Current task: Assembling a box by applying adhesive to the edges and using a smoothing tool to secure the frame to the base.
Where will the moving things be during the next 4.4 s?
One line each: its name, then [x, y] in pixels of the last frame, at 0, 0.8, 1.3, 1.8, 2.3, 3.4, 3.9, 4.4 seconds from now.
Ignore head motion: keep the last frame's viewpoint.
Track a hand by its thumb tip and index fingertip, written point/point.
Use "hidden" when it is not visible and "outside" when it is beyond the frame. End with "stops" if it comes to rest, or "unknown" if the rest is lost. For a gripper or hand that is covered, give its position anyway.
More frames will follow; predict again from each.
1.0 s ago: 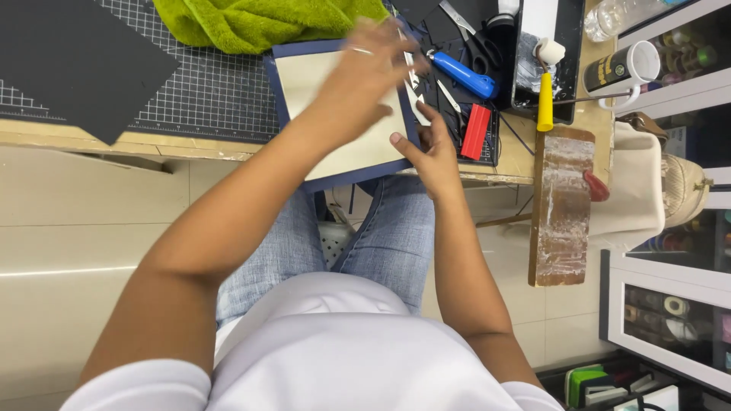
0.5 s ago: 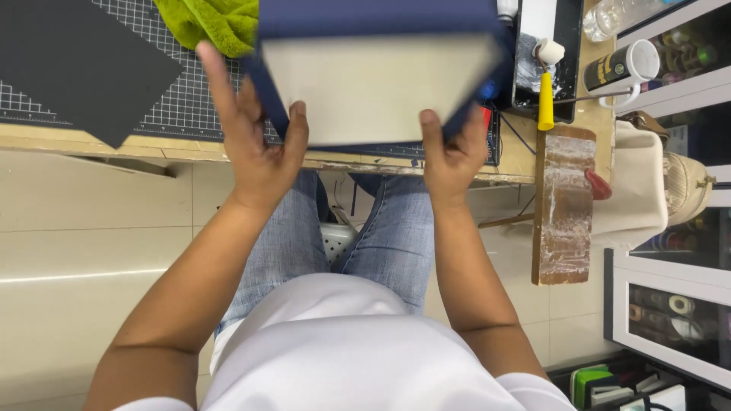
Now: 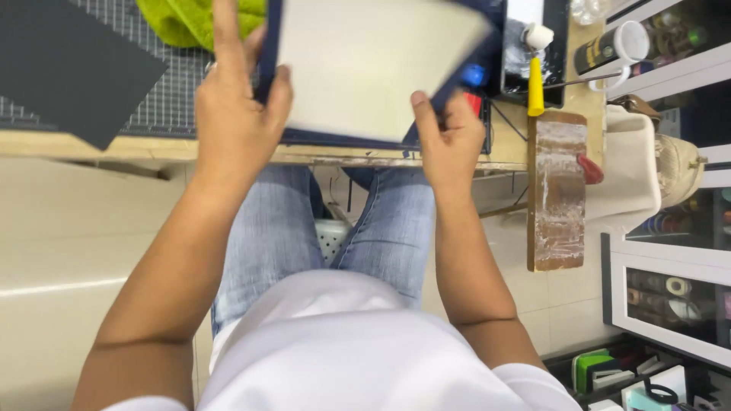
navy box with cream lining: [371, 66] [321, 94] [316, 97] [307, 95] [304, 94] stops
red plastic scraper: [473, 104] [473, 104] [473, 104] [472, 113] [499, 124] [498, 108] stops
small black-handled scissors: [447, 97] [447, 97] [447, 97] [447, 97] [447, 97] [423, 107] [417, 100] [419, 97]
left hand: [282, 66]/outside [382, 61]/[385, 46] [390, 72]/[389, 68] [384, 72]/[381, 74] [390, 103]/[389, 78] [394, 108]/[384, 75] [390, 114]/[384, 74] [390, 116]/[383, 75]
right hand: [414, 95]/[443, 138] [377, 114]/[381, 120] [371, 124]/[379, 129] [461, 123]/[480, 117] [486, 128]/[511, 120] [426, 139]/[448, 129] [428, 130]/[445, 121] [435, 125]/[447, 116]

